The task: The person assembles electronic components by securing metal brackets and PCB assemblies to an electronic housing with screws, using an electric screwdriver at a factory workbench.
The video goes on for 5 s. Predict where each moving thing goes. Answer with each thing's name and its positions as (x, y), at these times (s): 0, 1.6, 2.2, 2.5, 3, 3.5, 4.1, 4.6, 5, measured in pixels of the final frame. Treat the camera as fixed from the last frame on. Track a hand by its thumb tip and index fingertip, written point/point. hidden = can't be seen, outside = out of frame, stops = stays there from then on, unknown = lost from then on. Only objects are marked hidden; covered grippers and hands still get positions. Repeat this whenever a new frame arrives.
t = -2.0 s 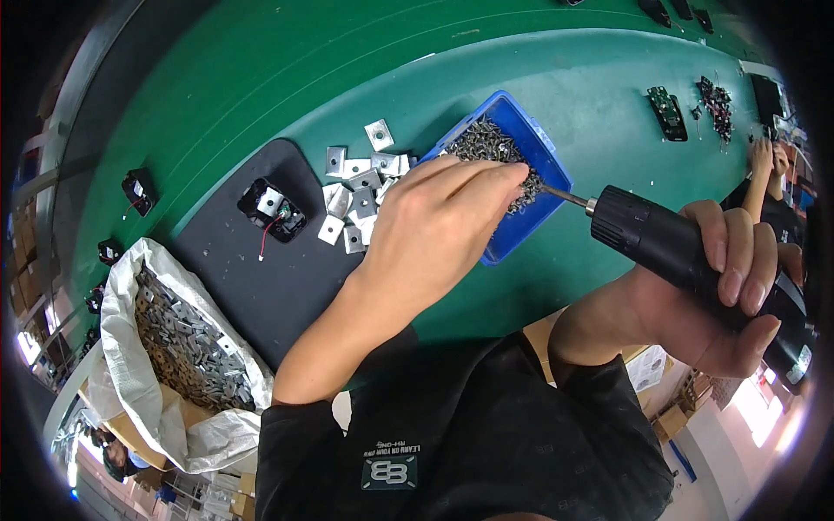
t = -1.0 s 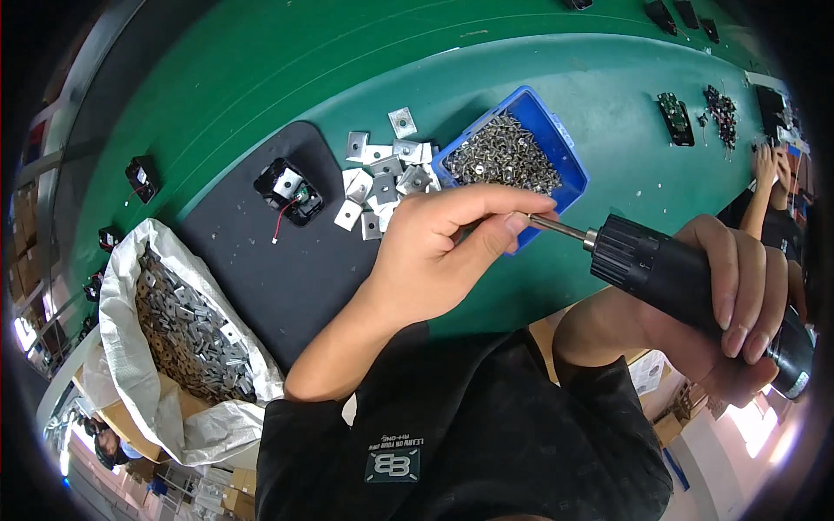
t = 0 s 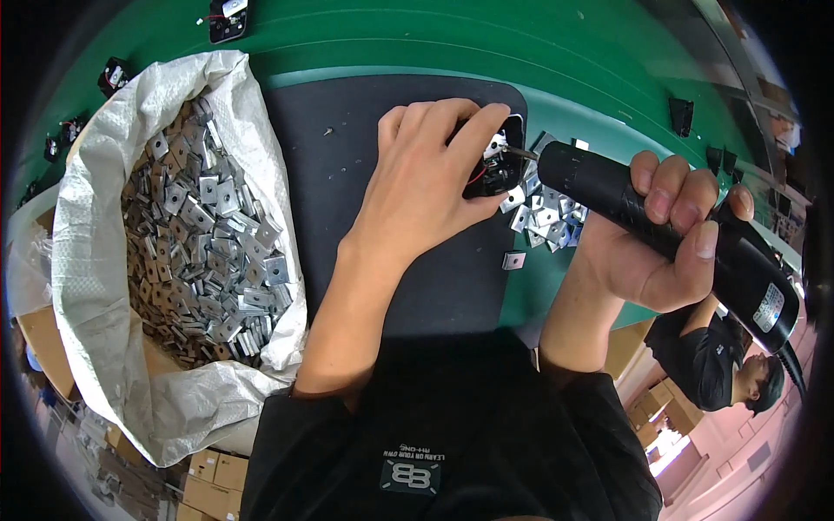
black electric screwdriver: (665, 221) (709, 292) (706, 281) (711, 300) (708, 314) (713, 308) (705, 295) (702, 286) (707, 308)
black housing with red wire: (490, 156) (577, 46) (609, 47) stops
black housing with red wire: (680, 116) (680, 116) (680, 116) (680, 116) (680, 116) (663, 95) (613, 102) (446, 185) (446, 185)
square metal bracket: hidden (540, 143) (545, 141) (625, 132) (670, 102) (661, 90) (612, 91) (442, 174) (442, 174)
left hand: (488, 192)/(505, 114) (560, 53)/outside (535, 145)/(531, 135) (618, 132)/(613, 122) (667, 98)/(665, 88) (667, 87)/(665, 73) (598, 85)/(601, 65) (448, 170)/(454, 109) (611, 250)/(633, 230)
right hand: (703, 241)/(746, 194) (727, 303)/(752, 281) (726, 294)/(751, 274) (722, 317)/(743, 295) (708, 330)/(728, 314) (705, 337)/(731, 313) (715, 319)/(732, 298) (709, 286)/(736, 266) (721, 327)/(746, 304)

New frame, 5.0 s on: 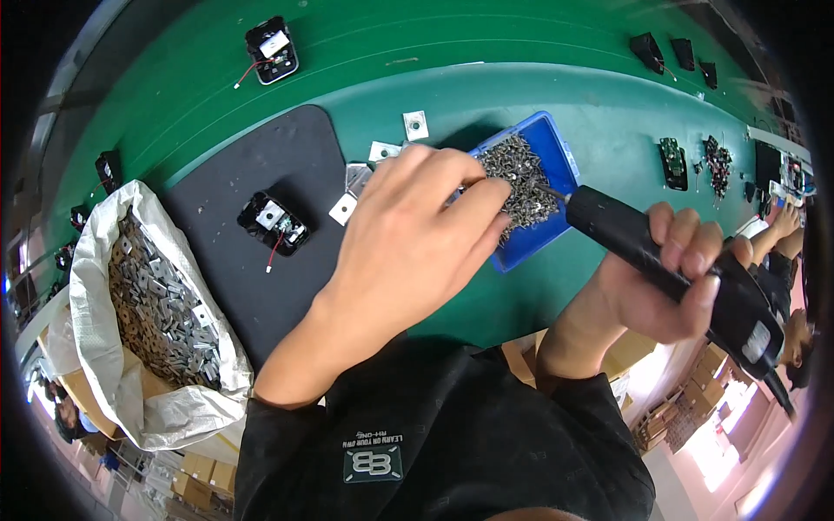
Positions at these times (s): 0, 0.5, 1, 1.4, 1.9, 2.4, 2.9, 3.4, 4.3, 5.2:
black electric screwdriver: (678, 267) (684, 296) (683, 311) (682, 334) (657, 349) (406, 314) (268, 262) (285, 253) (672, 308) (771, 304)
black housing with red wire: (274, 224) (274, 224) (274, 224) (274, 224) (274, 224) (293, 223) (286, 228) (289, 230) (325, 100) (317, 28)
square metal bracket: (270, 215) (270, 215) (270, 215) (270, 215) (270, 215) (291, 212) (286, 215) (287, 217) (320, 86) (316, 23)
small silver screw: hidden (551, 206) (546, 227) (539, 256) (495, 269) (285, 244) (232, 238) (245, 234) hidden hidden
left hand: (489, 223)/(500, 189) (533, 223)/(542, 200) (534, 250)/(529, 220) (537, 285)/(531, 240) (442, 312)/(402, 241) (323, 246)/(273, 190) (325, 250)/(280, 194) (329, 254)/(288, 194) (345, 135)/(299, 62) (359, 225)/(340, 192)
right hand: (708, 296)/(749, 243) (726, 369)/(764, 320) (722, 382)/(763, 335) (733, 415)/(769, 364) (688, 447)/(740, 404) (450, 457)/(513, 412) (274, 349)/(218, 246) (287, 336)/(252, 253) (611, 313)/(667, 215) (777, 333)/(789, 232)

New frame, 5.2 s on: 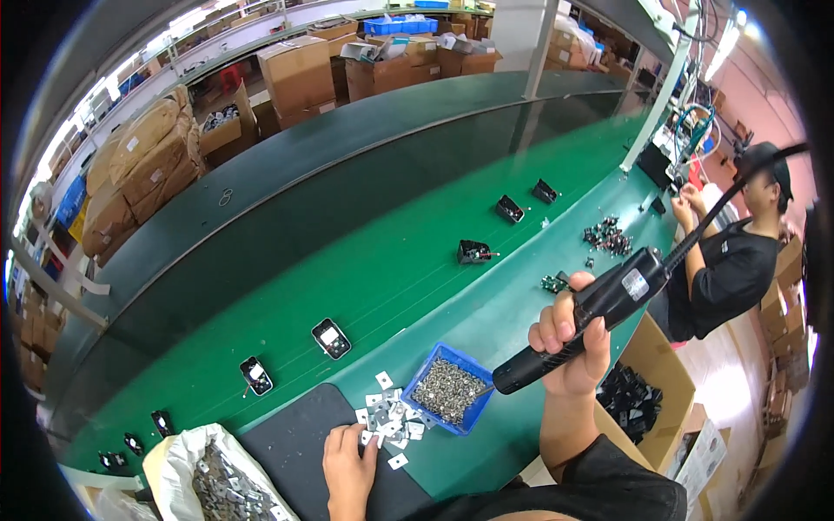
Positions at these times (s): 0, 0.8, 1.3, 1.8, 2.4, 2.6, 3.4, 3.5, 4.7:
black electric screwdriver: (584, 319) (496, 320) (568, 315) (583, 345) (575, 346) (571, 337) (560, 332) (559, 332) (552, 363)
square metal bracket: (367, 438) (369, 447) (366, 450) (372, 393) (467, 256) (462, 255) (456, 248) (456, 249) (329, 431)
left hand: (378, 443)/(359, 427) (377, 455)/(362, 443) (368, 454)/(359, 450) (370, 402)/(362, 397) (465, 260)/(457, 261) (460, 258)/(454, 257) (454, 255)/(447, 251) (454, 255)/(447, 249) (459, 416)/(449, 391)
right hand: (599, 324)/(569, 273) (475, 317)/(484, 291) (590, 303)/(567, 262) (639, 336)/(610, 275) (612, 353)/(597, 293) (604, 344)/(593, 288) (588, 347)/(578, 294) (588, 348)/(578, 294) (590, 363)/(587, 305)

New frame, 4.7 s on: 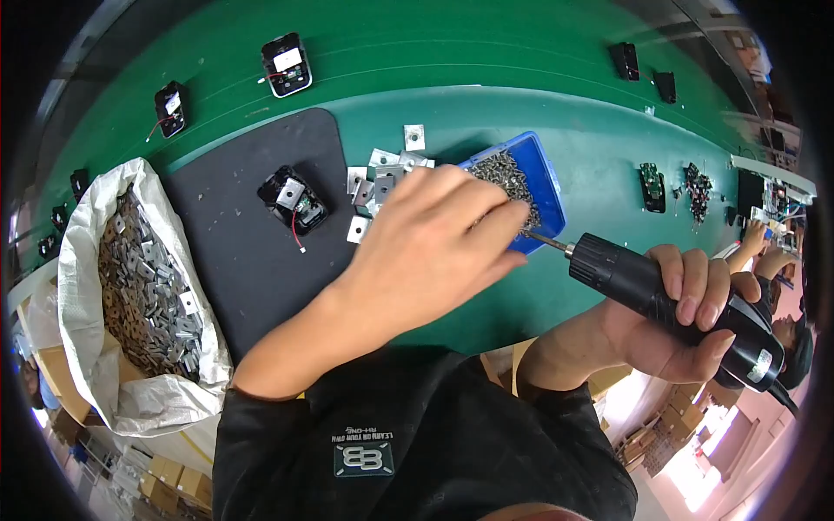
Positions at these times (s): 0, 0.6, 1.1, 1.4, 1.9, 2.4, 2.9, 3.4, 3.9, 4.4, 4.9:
black electric screwdriver: (678, 300) (675, 314) (671, 311) (669, 310) (670, 311) (666, 294) (670, 311) (563, 302) (434, 235) (430, 218) (399, 219)
black housing with red wire: (292, 201) (292, 201) (292, 201) (292, 201) (292, 201) (292, 201) (292, 201) (302, 196) (337, 207) stops
square metal bracket: (289, 193) (289, 193) (289, 193) (289, 193) (289, 193) (289, 193) (289, 193) (296, 191) (326, 206) stops
small silver screw: hidden (532, 242) (537, 243) (537, 243) (538, 252) (535, 240) (542, 241) (379, 225) (305, 210) (310, 211) (296, 208)
left hand: (500, 259)/(516, 216) (515, 257)/(533, 231) (517, 255)/(529, 234) (521, 258)/(529, 236) (522, 257)/(527, 243) (529, 255)/(518, 240) (474, 287)/(469, 209) (338, 244)/(270, 170) (339, 249)/(299, 171) (345, 246)/(321, 183) (342, 242)/(322, 186)
right hand: (723, 356)/(756, 289) (718, 380)/(754, 322) (714, 373)/(750, 312) (714, 372)/(750, 312) (714, 373)/(750, 307) (703, 345)/(736, 283) (717, 361)/(748, 303) (649, 396)/(710, 292) (484, 300)/(555, 157) (462, 267)/(531, 118) (421, 259)/(476, 133)

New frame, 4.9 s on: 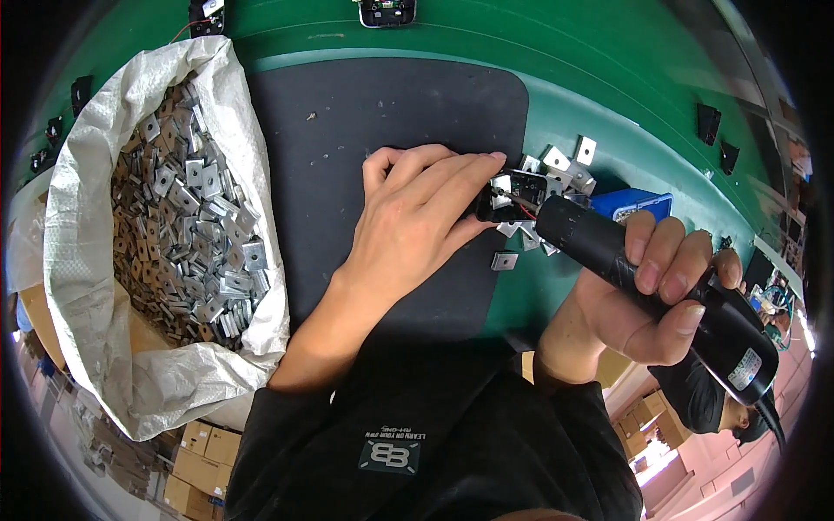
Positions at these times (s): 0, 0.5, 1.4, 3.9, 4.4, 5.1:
black electric screwdriver: (657, 280) (645, 292) (631, 305) hidden hidden (374, 519)
black housing with red wire: (511, 197) (506, 193) (497, 200) (696, 174) (725, 199) (725, 199)
square metal bracket: (500, 190) (498, 188) (498, 192) (578, 48) (560, 29) (560, 29)
left hand: (480, 225)/(495, 163) (478, 219)/(491, 165) (482, 222)/(498, 167) (588, 80)/(605, 32) (587, 46)/outside (622, 135)/(643, 128)
right hand: (688, 332)/(735, 268) (651, 350)/(696, 309) (601, 367)/(669, 316) unknown

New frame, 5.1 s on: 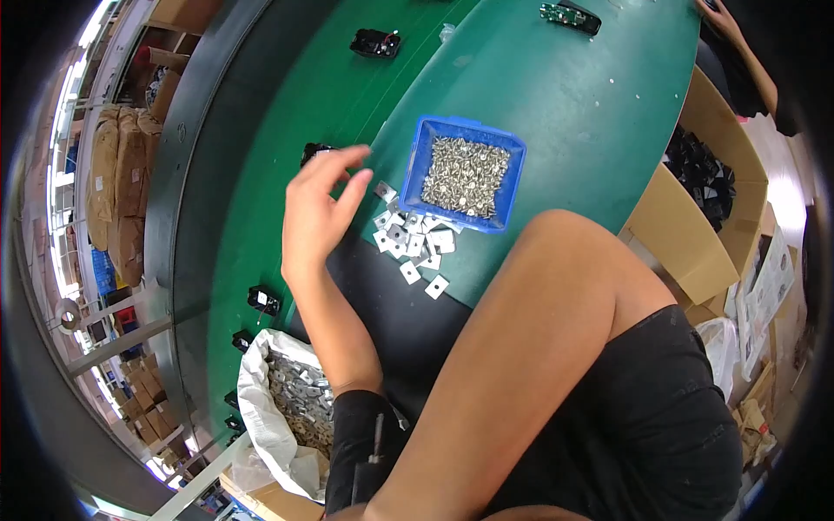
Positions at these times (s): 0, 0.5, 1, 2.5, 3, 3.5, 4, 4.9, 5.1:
black electric screwdriver: (370, 482) (385, 478) hidden (572, 116) (618, 132) (606, 138) (613, 175) (607, 183) (595, 168)
left hand: (364, 177)/(362, 153) (381, 194)/(379, 166) (481, 191)/(471, 169) (476, 203)/(466, 184) (495, 190)/(488, 185) (475, 185)/(472, 179) (460, 198)/(460, 190) (456, 199)/(467, 198) (463, 191)/(470, 187)
right hand: outside outside outside (643, 73)/outside (634, 112)/(621, 24) (717, 154)/(677, 29) (759, 258)/(734, 142) (716, 304)/(705, 206) (712, 320)/(696, 207)

